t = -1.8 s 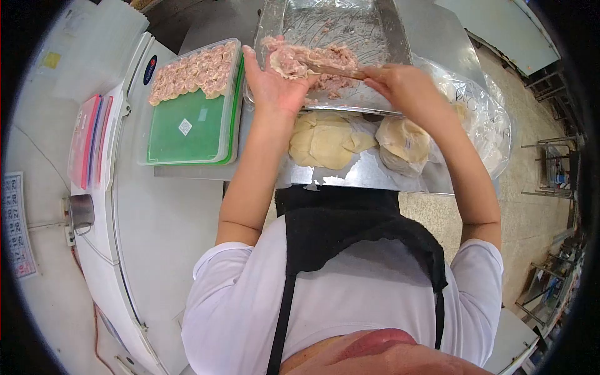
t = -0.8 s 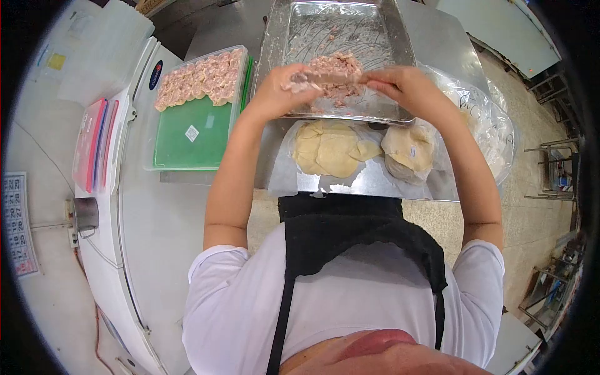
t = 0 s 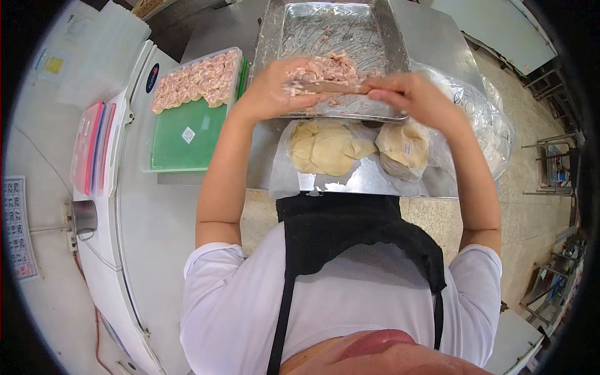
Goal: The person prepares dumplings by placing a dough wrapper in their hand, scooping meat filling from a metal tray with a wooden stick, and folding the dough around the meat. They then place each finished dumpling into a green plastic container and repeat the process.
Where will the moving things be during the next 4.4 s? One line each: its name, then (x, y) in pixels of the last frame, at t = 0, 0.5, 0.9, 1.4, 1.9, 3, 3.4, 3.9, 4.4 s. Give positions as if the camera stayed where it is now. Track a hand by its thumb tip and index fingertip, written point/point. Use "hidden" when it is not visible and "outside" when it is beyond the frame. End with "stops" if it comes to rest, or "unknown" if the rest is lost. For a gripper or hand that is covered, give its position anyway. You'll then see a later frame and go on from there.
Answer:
wooden spreading stick: (339, 88) (362, 80) (342, 78) (326, 64) (336, 75) (321, 54) (320, 72) (328, 102) (328, 99)
dumpling wrapper with meat filling: (300, 81) (277, 74) (294, 77) (268, 62) (178, 115) (203, 102) stops
dumpling wrapper with meat filling: hidden hidden hidden hidden hidden hidden hidden (329, 138) (285, 113)
left hand: (321, 97)/(320, 72) (303, 81)/(300, 62) (315, 91)/(313, 64) (289, 69)/(273, 44) (186, 116)/(172, 99) (256, 95)/(260, 74) (297, 117)/(300, 108) (329, 146)/(330, 140) (269, 110)/(273, 95)
right hand: (374, 95)/(368, 86) (390, 82)/(389, 76) (375, 86)/(367, 76) (363, 76)/(360, 69) (362, 80)/(359, 74) (355, 76)/(353, 72) (330, 72)/(345, 72) (342, 92)/(354, 100) (336, 93)/(353, 98)

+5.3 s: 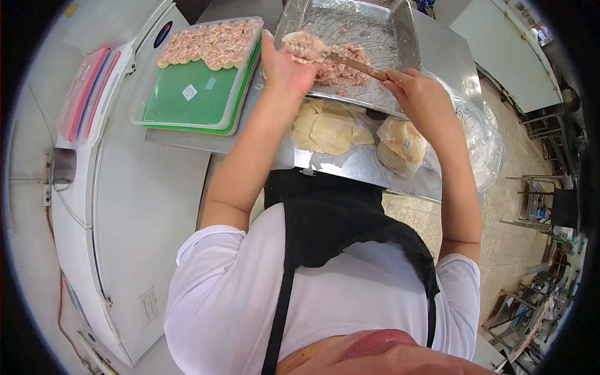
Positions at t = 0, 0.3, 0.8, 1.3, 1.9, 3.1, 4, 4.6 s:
wooden spreading stick: (356, 65) (347, 53) (340, 93) (364, 83) (363, 82) (350, 57) (346, 71) (371, 58)
dumpling wrapper with meat filling: (304, 47) (305, 45) (239, 35) (274, 58) (313, 69) (307, 48) (314, 56) (319, 48)
left hand: (266, 25)/(310, 23) (268, 17)/(307, 21) (254, 39)/(243, 13) (290, 69)/(283, 45) (335, 84)/(336, 63) (323, 56)/(318, 48) (333, 70)/(334, 59) (338, 64)/(333, 41)
right hand: (381, 78)/(381, 72) (388, 77)/(387, 70) (365, 89)/(380, 91) (382, 85)/(384, 96) (392, 96)/(388, 82) (384, 80)/(383, 74) (380, 85)/(374, 77) (411, 82)/(404, 66)

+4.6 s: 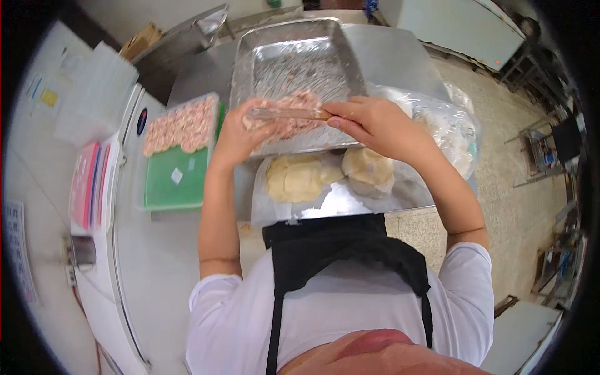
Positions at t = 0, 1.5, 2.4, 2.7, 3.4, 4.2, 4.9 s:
wooden spreading stick: (295, 113) (296, 113) (346, 107) (348, 101) (325, 136) stops
dumpling wrapper with meat filling: (256, 119) (173, 147) (178, 150) stops
dumpling wrapper with meat filling: hidden hidden (298, 179) (298, 180) (294, 162) (245, 95) (235, 98)
left hand: (277, 125)/(268, 105) (177, 151)/(166, 123) (302, 187)/(306, 172) (296, 178)/(296, 169) (287, 169)/(289, 155) (236, 105)/(239, 92) (237, 103)/(238, 97)
right hand: (337, 119)/(329, 105) (319, 114)/(318, 108) (360, 104)/(365, 103) (366, 104)/(372, 104) (350, 126)/(359, 122) (355, 118)/(362, 118) (351, 125)/(359, 123)

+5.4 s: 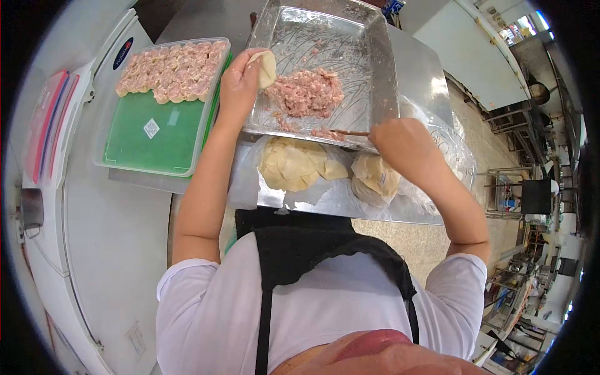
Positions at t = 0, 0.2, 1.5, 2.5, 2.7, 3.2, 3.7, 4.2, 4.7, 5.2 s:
wooden spreading stick: (352, 133) (357, 65) (352, 135) (334, 84) (321, 73) (319, 85) (338, 100) (320, 90) (346, 109) (351, 91)
dumpling wrapper with meat filling: (265, 68) (260, 74) (261, 72) (274, 68) (292, 59) (285, 77) (291, 94) (284, 87) (306, 101) (280, 95)
left hand: (259, 56)/(265, 53) (251, 55)/(259, 54) (252, 57)/(262, 52) (255, 55)/(267, 48) (260, 46)/(284, 40) (235, 49)/(282, 49) (308, 97)/(313, 54) (297, 94)/(286, 83) (324, 121)/(325, 81) (307, 119)/(295, 90)
right hand: (381, 132)/(387, 132) (380, 71)/(384, 73) (381, 136)/(382, 135) (343, 91)/(337, 98) (341, 87)/(337, 78) (368, 113)/(365, 97) (381, 123)/(367, 116) (354, 113)/(350, 98) (385, 129)/(378, 114) (386, 123)/(379, 101)

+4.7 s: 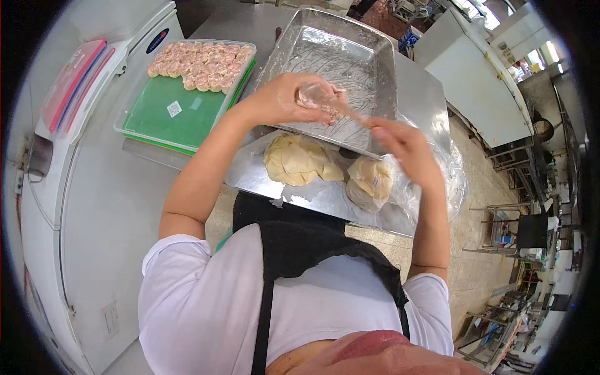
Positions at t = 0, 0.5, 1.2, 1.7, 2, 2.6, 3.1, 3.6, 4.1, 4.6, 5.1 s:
wooden spreading stick: (345, 110) (349, 90) (335, 99) (333, 107) (327, 108) (327, 107) (336, 97) (342, 105) (326, 92) (329, 113) (349, 118)
dumpling wrapper with meat filling: (313, 96) (293, 88) (170, 86) (182, 79) stops
dumpling wrapper with meat filling: hidden hidden hidden hidden (297, 158) (282, 150) (294, 119) (295, 89) (284, 78) (291, 97) (293, 88)
left hand: (325, 113)/(329, 82) (312, 109)/(305, 86) (177, 88)/(166, 65) (187, 81)/(191, 53) (300, 164)/(305, 155) (287, 140)/(294, 142) (283, 103)/(297, 103) (260, 65)/(295, 67) (265, 54)/(285, 54) (313, 119)/(321, 102) (306, 109)/(306, 81)
right hand: (377, 128)/(372, 117) (375, 117)/(372, 100) (354, 115)/(353, 108) (349, 118)/(344, 109) (348, 119)/(339, 110) (339, 114)/(340, 113) (346, 111)/(338, 112) (363, 122)/(361, 112) (358, 109)/(354, 98) (354, 131)/(351, 118) (371, 128)/(371, 121)

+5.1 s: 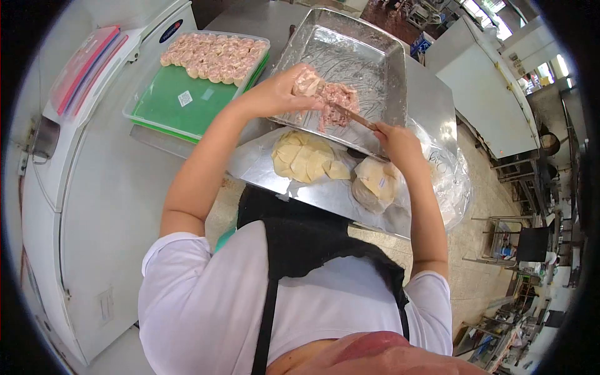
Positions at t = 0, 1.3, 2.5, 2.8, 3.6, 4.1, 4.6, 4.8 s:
wooden spreading stick: (358, 118) (344, 91) (360, 144) (360, 131) (354, 123) (354, 138) (344, 136) (357, 129)
dumpling wrapper with meat filling: (306, 84) (176, 69) (184, 65) stops
round dough wrapper: hidden hidden (314, 155) (307, 148) (313, 146) (284, 135) (262, 127) (263, 93)
left hand: (317, 105)/(318, 78) (184, 76)/(174, 61) (308, 169)/(312, 159) (305, 148)/(307, 143) (307, 146)/(323, 137) (280, 123)/(285, 120) (249, 114)/(265, 111) (255, 84)/(265, 80)
right hand: (379, 129)/(380, 122) (363, 113)/(361, 106) (381, 146)/(390, 149) (380, 139)/(385, 142) (372, 125)/(386, 132) (375, 140)/(385, 146) (357, 135)/(365, 141) (372, 130)/(379, 138)

